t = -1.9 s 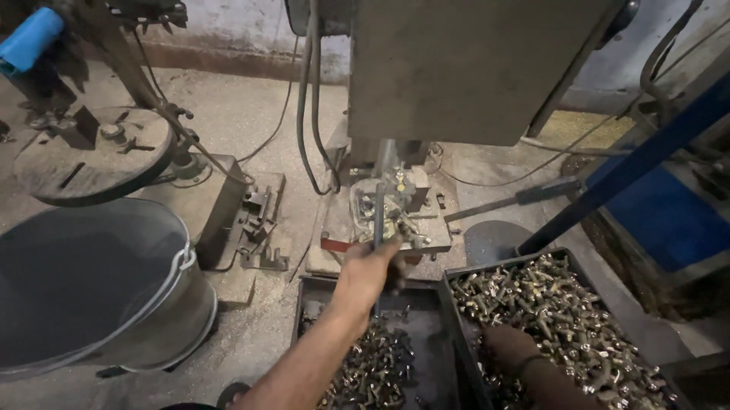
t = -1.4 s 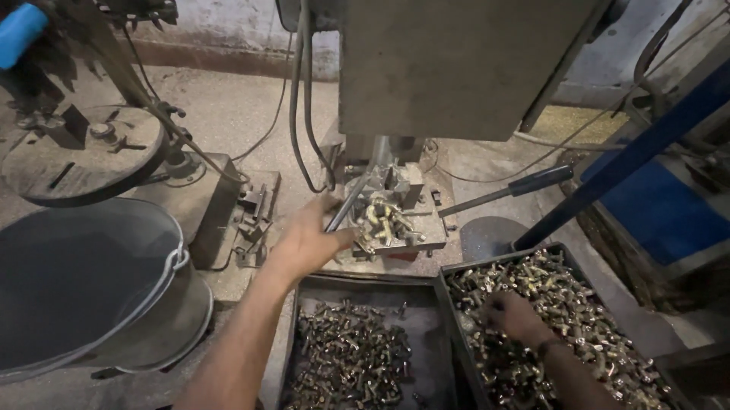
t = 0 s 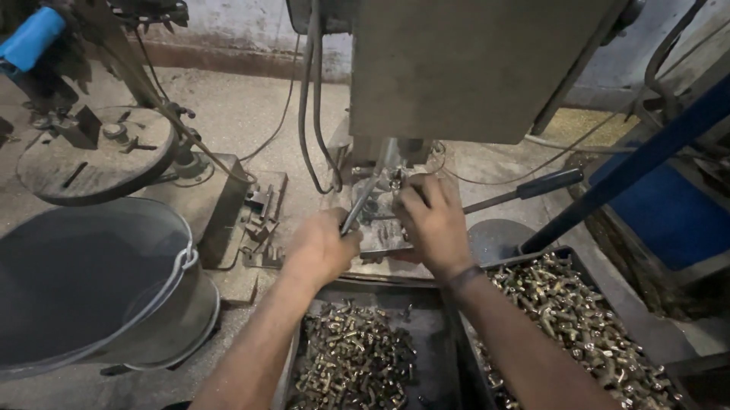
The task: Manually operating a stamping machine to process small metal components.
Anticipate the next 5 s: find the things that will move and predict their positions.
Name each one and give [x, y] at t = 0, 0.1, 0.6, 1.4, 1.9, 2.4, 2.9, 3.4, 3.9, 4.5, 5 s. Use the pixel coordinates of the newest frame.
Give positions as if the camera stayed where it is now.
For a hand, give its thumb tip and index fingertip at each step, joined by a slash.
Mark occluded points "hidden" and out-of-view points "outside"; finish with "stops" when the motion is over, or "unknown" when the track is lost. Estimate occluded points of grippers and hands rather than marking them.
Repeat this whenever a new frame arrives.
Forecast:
steel clamp lever rod: [350, 221] [361, 227] [360, 231] [380, 243] [380, 243] [384, 240] [381, 243] [344, 217] [346, 218] [345, 218] [383, 242]
feed lever with dark grip: [516, 194] [516, 194] [516, 194] [516, 194] [514, 212] [519, 221] [517, 193] stops
brass elbow fitting: hidden hidden hidden hidden hidden hidden hidden hidden hidden [433, 225] [407, 175]
left hand: [361, 240]/[344, 223] [365, 245]/[353, 239] [369, 247]/[347, 236] [408, 263]/[384, 280] [396, 228]/[400, 251] [399, 226]/[402, 249] [399, 237]/[402, 257] [351, 237]/[335, 234] [356, 231]/[344, 220] [353, 231]/[341, 224] [414, 255]/[407, 268]
right hand: [397, 209]/[402, 197] [404, 204]/[407, 195] [387, 221]/[395, 204] [425, 197]/[434, 191] [507, 225]/[547, 185] [531, 244]/[562, 217] [505, 329]/[505, 327] [505, 315]/[504, 315] [501, 309]/[504, 305] [434, 241]/[438, 216] [433, 187]/[450, 173]

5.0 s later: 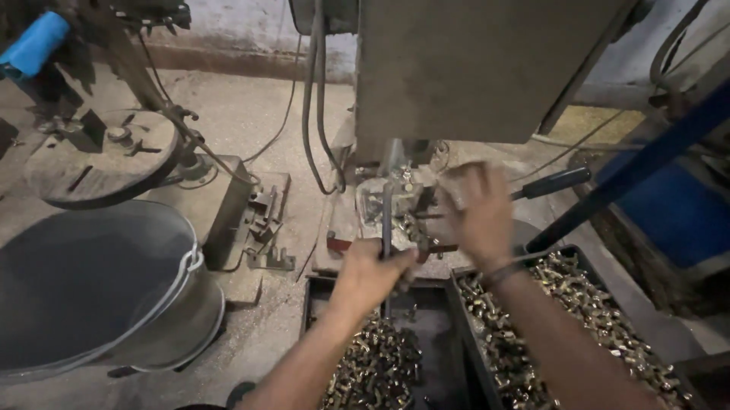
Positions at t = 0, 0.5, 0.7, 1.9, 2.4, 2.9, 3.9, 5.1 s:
steel clamp lever rod: [387, 245] [388, 244] [390, 242] [383, 244] [386, 246] [389, 245] [349, 219] [351, 220]
feed lever with dark grip: [522, 192] [522, 219] [522, 226] [524, 195] stops
left hand: [417, 257]/[410, 270] [405, 230]/[407, 251] [406, 228]/[409, 248] unknown
right hand: [437, 188]/[454, 175] [526, 216]/[553, 190] [518, 236]/[551, 209] [364, 311]/[371, 278] [367, 309]/[373, 275] [369, 310]/[374, 276] [434, 323]/[438, 301] [418, 253]/[424, 228]

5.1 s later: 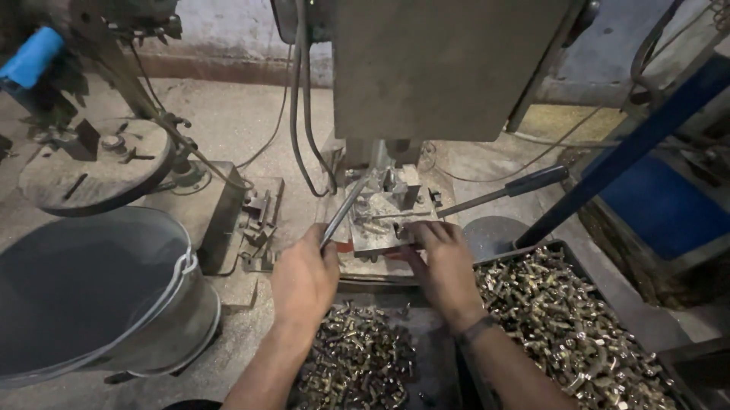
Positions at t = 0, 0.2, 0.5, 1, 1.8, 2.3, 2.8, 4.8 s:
steel clamp lever rod: [336, 222] [335, 221] [338, 222] [334, 224] [336, 223] [338, 227] [366, 243] [376, 243]
brass elbow fitting: hidden hidden hidden hidden hidden [410, 221] [392, 176] [392, 176]
left hand: [329, 246]/[324, 230] [330, 246]/[325, 232] [330, 248]/[323, 231] [326, 247]/[322, 234] [336, 248]/[328, 235] [336, 250]/[327, 237] [398, 260]/[402, 270] unknown
right hand: [404, 252]/[409, 227] [401, 245]/[409, 232] [397, 235]/[401, 217] [396, 336]/[388, 309] [486, 325]/[486, 324] [410, 235]/[416, 224] [443, 177]/[450, 166] [492, 279]/[503, 264]

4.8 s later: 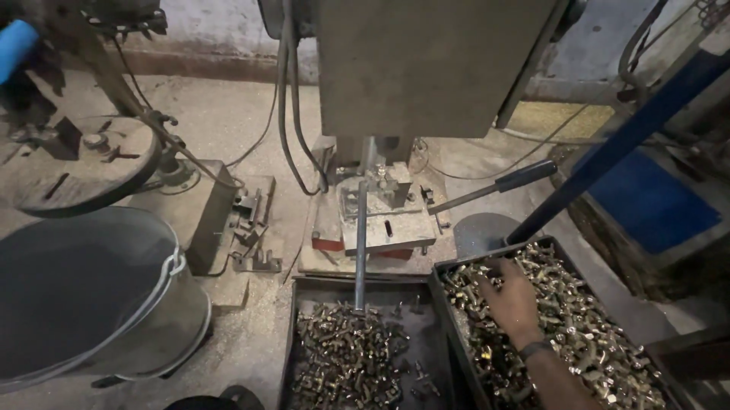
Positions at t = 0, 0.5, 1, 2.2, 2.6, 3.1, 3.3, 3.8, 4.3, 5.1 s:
steel clamp lever rod: [360, 245] [360, 245] [360, 245] [324, 225] [322, 226] [361, 250] [363, 250] [365, 248] [361, 247] [334, 229]
feed lever with dark grip: [494, 188] [494, 188] [494, 188] [494, 188] [494, 188] [494, 188] [495, 212] [495, 219] [488, 194] [488, 194]
brass elbow fitting: hidden hidden hidden [458, 269] [370, 184] [381, 182] [381, 182] [381, 182] [381, 182] hidden
right hand: [480, 278]/[490, 262] [477, 277]/[486, 267] [478, 283]/[488, 274] [457, 267]/[454, 264] [374, 214]/[369, 200] [484, 174]/[505, 145] [509, 228]/[540, 177] [515, 243]/[544, 204] [478, 343]/[479, 336] [480, 338]/[481, 338]

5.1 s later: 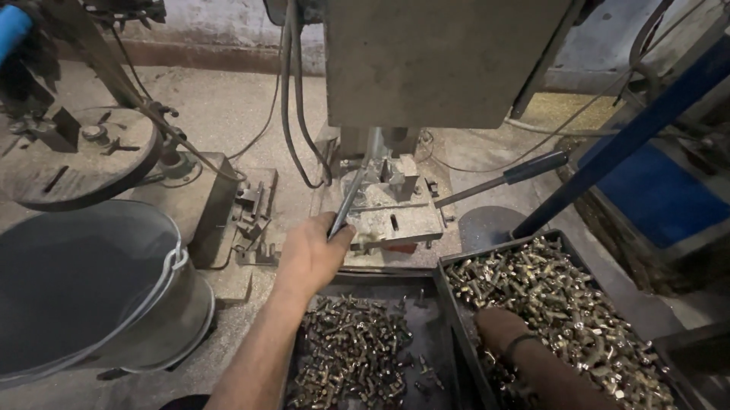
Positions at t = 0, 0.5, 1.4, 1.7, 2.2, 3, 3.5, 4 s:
steel clamp lever rod: [341, 218] [341, 219] [343, 220] [358, 228] [370, 235] [371, 237] [350, 227] [345, 226]
feed lever with dark grip: [502, 180] [502, 180] [502, 180] [502, 180] [505, 199] [498, 188] stops
left hand: [349, 230]/[341, 228] [351, 229]/[341, 228] [358, 232]/[349, 239] [374, 243]/[365, 252] [387, 222]/[391, 242] [386, 223]/[391, 240] [367, 231]/[360, 252] [359, 231]/[349, 239]
right hand: [483, 330]/[484, 329] [481, 331]/[484, 332] [384, 190]/[392, 176] [389, 186]/[395, 173] [535, 231]/[541, 176] [490, 309]/[493, 297] [475, 342]/[473, 328] [431, 251]/[433, 236]

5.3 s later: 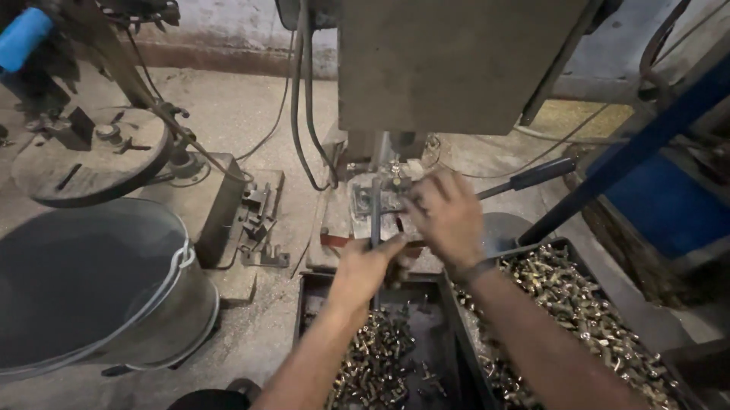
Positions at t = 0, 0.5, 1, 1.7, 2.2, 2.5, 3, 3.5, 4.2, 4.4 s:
steel clamp lever rod: [376, 239] [381, 239] [379, 241] [368, 239] [349, 230] [352, 228] [354, 229] [377, 242] stops
feed lever with dark grip: [509, 186] [516, 208] [497, 198] [497, 198] [497, 198] [497, 198] [497, 198] [497, 198] [511, 217] [513, 223]
brass elbow fitting: hidden hidden hidden hidden hidden [481, 255] [391, 180] [396, 178] [401, 173] [401, 173]
left hand: [402, 240]/[405, 253] [395, 228]/[397, 250] [395, 229]/[402, 245] [382, 242]/[382, 261] [365, 237]/[354, 242] [365, 237]/[356, 239] [367, 239]/[360, 249] [403, 255]/[397, 266] [394, 231]/[398, 251] [396, 232]/[399, 253]
right hand: [410, 200]/[422, 192] [508, 249]/[551, 191] [521, 286]/[537, 253] [540, 305]/[549, 299] [533, 300]/[537, 293] [479, 265]/[483, 249] [391, 191]/[400, 186] [403, 189]/[413, 187] [537, 251]/[547, 198] [542, 250]/[544, 209]

